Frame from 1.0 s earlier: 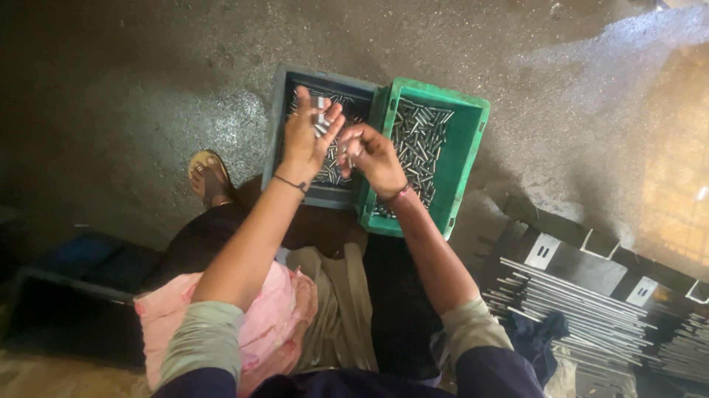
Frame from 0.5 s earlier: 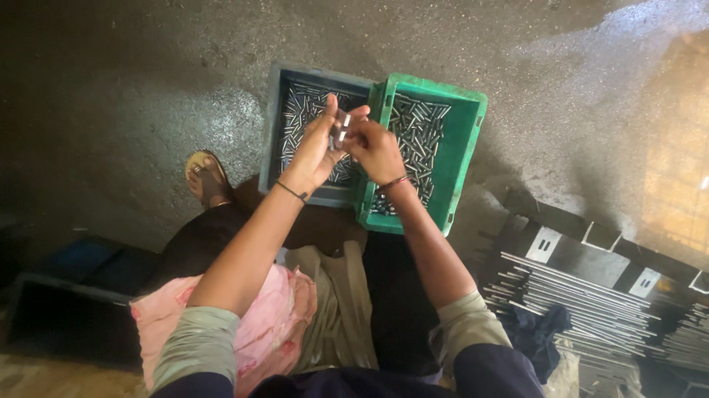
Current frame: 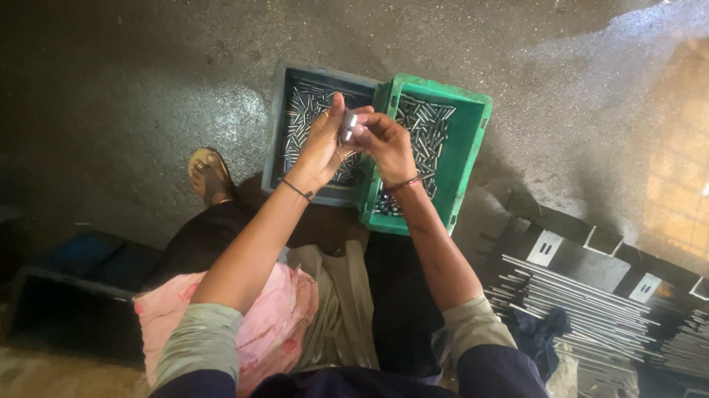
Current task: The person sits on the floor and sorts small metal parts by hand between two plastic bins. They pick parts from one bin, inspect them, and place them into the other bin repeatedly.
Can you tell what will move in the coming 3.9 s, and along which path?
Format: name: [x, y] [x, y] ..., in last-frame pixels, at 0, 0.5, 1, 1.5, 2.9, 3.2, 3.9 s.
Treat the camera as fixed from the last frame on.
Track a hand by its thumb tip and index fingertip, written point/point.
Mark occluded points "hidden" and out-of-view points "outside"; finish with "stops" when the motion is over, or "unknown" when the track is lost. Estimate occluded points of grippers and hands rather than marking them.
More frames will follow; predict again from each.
small slotted metal gauge: [348, 126] [343, 123] [347, 128] [343, 124] [354, 109] [336, 117] [313, 109]
handful of small steel pins: [360, 132] [355, 133] [356, 135] [357, 136] [354, 138] [356, 128] [346, 141]
left hand: [333, 99]/[363, 113] [326, 94]/[365, 106] [334, 98]/[367, 114] [326, 97]/[368, 107] [335, 101]/[360, 105] [320, 93]/[343, 112] [293, 87]/[313, 104]
right hand: [361, 128]/[357, 121] [353, 135]/[355, 130] [356, 133]/[352, 126] [350, 144]/[352, 130] [341, 141]/[346, 129] [359, 131]/[356, 121] [357, 136]/[344, 133]

